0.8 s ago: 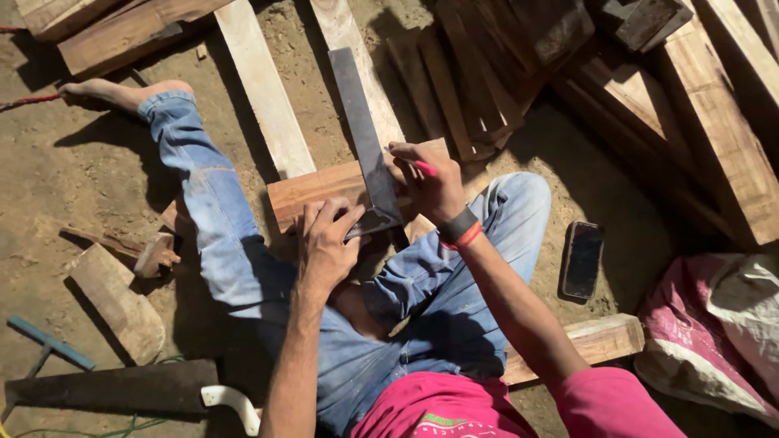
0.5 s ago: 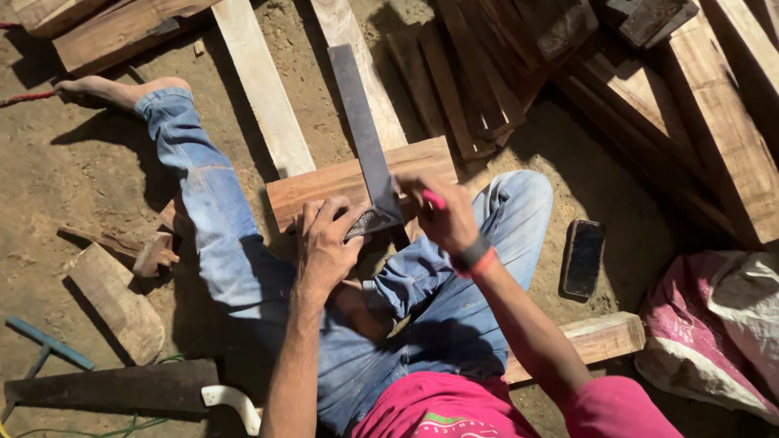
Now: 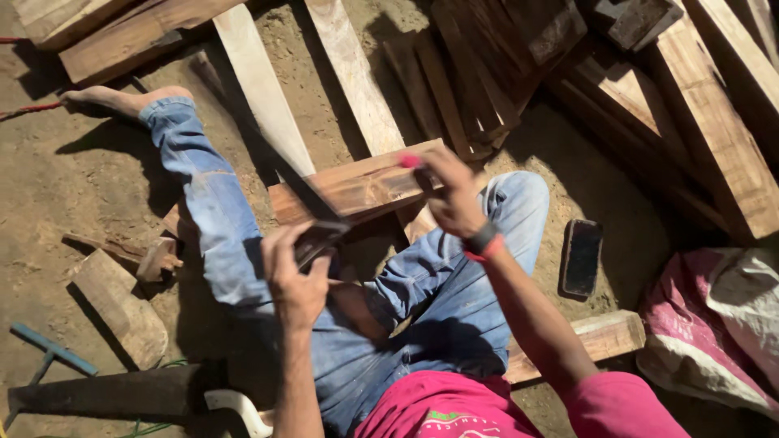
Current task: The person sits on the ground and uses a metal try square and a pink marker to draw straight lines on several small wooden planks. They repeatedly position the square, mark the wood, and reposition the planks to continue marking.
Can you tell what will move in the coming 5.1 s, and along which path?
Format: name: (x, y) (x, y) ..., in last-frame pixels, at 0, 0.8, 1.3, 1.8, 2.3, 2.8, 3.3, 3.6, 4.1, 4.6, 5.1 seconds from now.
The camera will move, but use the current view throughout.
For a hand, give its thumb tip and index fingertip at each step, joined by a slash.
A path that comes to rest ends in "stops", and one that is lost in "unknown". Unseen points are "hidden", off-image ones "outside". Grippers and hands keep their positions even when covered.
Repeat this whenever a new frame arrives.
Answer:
metal try square: (278, 164) (205, 253) (258, 183) (368, 136) stops
pink marker: (413, 164) (280, 128) (444, 147) (448, 151) (448, 153) (448, 154) (500, 118) (423, 143) (432, 192) (422, 113) (428, 161)
short reddish-brown wooden plank: (358, 185) (295, 131) (353, 171) (347, 178) (345, 179) (346, 179) (351, 174) stops
left hand: (325, 255)/(304, 229) (290, 288)/(258, 281) (318, 272)/(293, 250) (363, 233)/(365, 198) (361, 231)/(365, 196) (363, 231)/(366, 196) (363, 230)/(367, 196) stops
right hand: (420, 192)/(400, 163) (313, 178)/(285, 87) (439, 188)/(431, 129) (431, 180)/(429, 134) (429, 182)/(430, 134) (431, 182)/(432, 136) (474, 129)/(456, 124) (399, 147)/(402, 129) (413, 193)/(406, 180) (398, 135)/(401, 131) (406, 170)/(403, 163)

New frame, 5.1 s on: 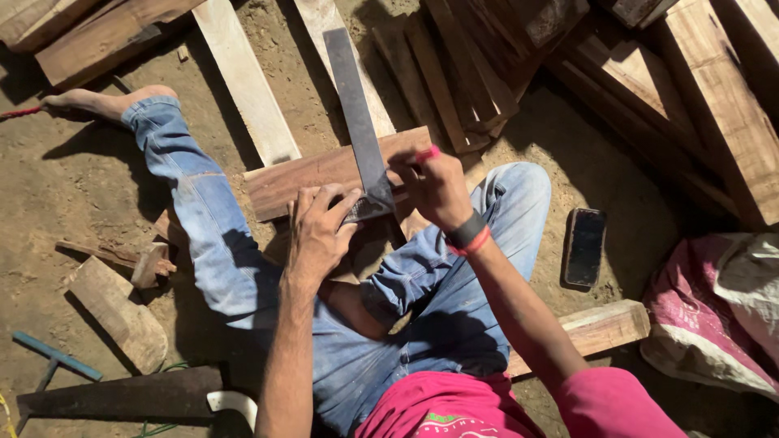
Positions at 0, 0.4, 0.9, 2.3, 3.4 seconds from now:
metal try square: (360, 128) (360, 128) (337, 138) (327, 132) (324, 146)
pink marker: (420, 157) (419, 149) (451, 181) (219, 288) (225, 290)
left hand: (355, 225)/(358, 194) (354, 226)/(358, 195) (360, 235)/(340, 201) (226, 284)/(245, 275) (234, 282)/(253, 274)
right hand: (398, 167)/(394, 161) (393, 158)/(391, 153) (428, 216)/(445, 172) (373, 217)/(364, 182) (373, 222)/(360, 188)

